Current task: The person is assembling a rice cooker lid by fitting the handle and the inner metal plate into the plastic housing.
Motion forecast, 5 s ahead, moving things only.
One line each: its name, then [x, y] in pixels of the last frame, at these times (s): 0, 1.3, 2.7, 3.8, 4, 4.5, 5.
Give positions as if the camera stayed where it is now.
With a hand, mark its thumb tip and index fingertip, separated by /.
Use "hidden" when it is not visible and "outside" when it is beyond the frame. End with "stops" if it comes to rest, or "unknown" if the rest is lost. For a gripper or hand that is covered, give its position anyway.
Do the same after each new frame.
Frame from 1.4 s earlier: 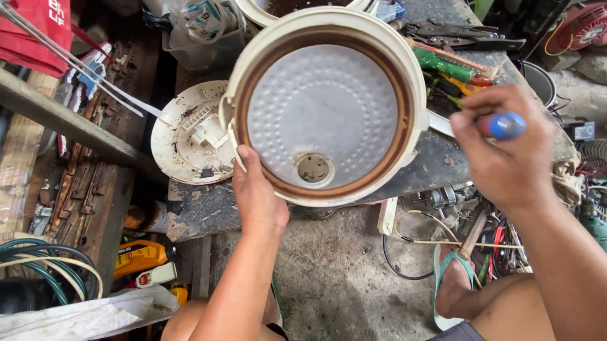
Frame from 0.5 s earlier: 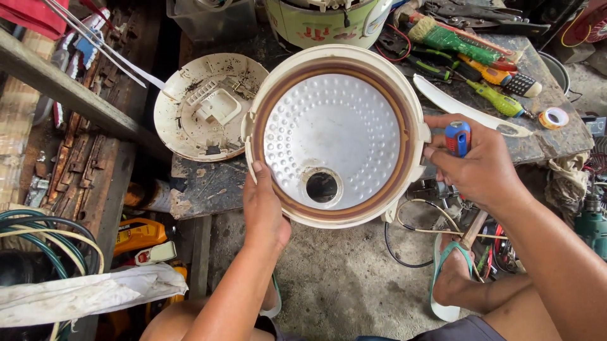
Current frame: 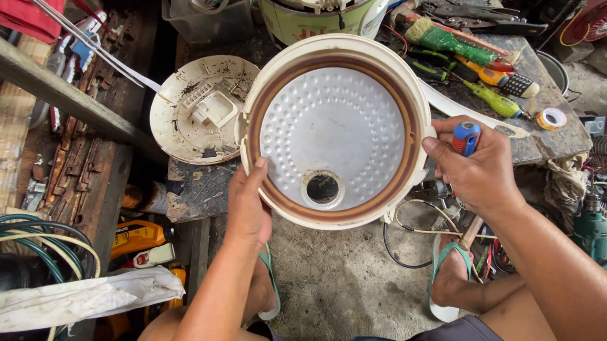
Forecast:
round rice cooker lid with dimpled metal plate: [334, 133] [360, 203] [347, 229] [359, 209] stops
blue and red screwdriver: [465, 140] [434, 160] [399, 119] [394, 112] stops
stars-and-stripes handled screwdriver: [510, 83] [510, 83] [510, 83] [511, 80] [521, 77] [600, 50] [448, 72]
curved white plastic handle: [465, 113] [465, 113] [465, 113] [465, 113] [465, 113] [465, 113] [441, 98]
left hand: [263, 161]/[268, 162] [323, 191]/[319, 179] [330, 155]/[325, 157] [316, 140]/[320, 145] [316, 140]/[320, 148] stops
right hand: [424, 143]/[429, 131] [399, 169]/[389, 150] [400, 135]/[396, 99] [506, 89]/[517, 75] [514, 87]/[531, 69] outside [437, 82]/[456, 41]

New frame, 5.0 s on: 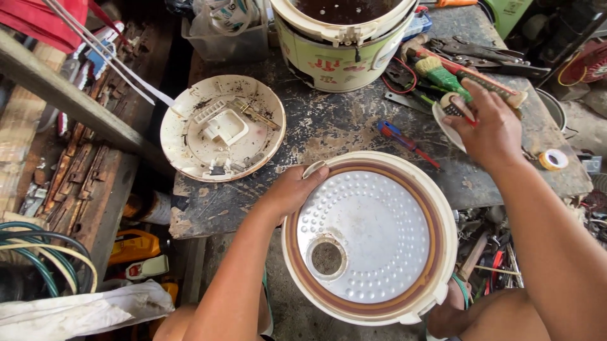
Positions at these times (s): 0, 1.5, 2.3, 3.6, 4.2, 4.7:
round rice cooker lid with dimpled metal plate: [369, 238] [370, 241] [383, 264] [373, 248] [373, 252] [363, 256]
stars-and-stripes handled screwdriver: [462, 110] [450, 137] [519, 269] [432, 218] [442, 216] [434, 213]
curved white plastic handle: [455, 135] [462, 159] [478, 166] stops
left hand: [329, 167]/[327, 173] [328, 168]/[330, 169] [355, 207]/[340, 195] [352, 248]/[345, 226] [342, 246]/[334, 231] [342, 234]/[339, 222]
right hand: [447, 116]/[467, 79] [456, 139]/[464, 130] [508, 281]/[518, 244] [412, 245]/[416, 221] [422, 232]/[450, 239] [430, 222]/[444, 223]

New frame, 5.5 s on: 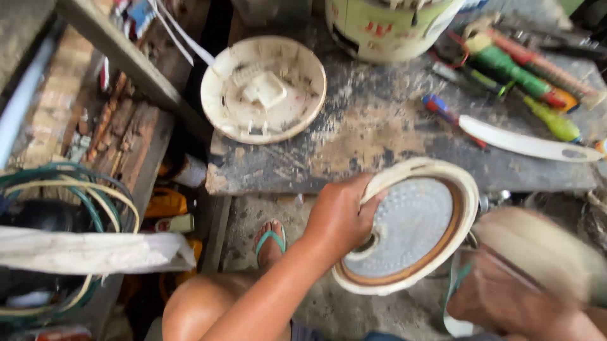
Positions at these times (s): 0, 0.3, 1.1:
round rice cooker lid with dimpled metal plate: [406, 227] [410, 232] [400, 247]
stars-and-stripes handled screwdriver: [526, 260] [527, 275] [456, 181]
right hand: [459, 250]/[488, 237] [460, 255]/[465, 237] [443, 198]/[457, 193]

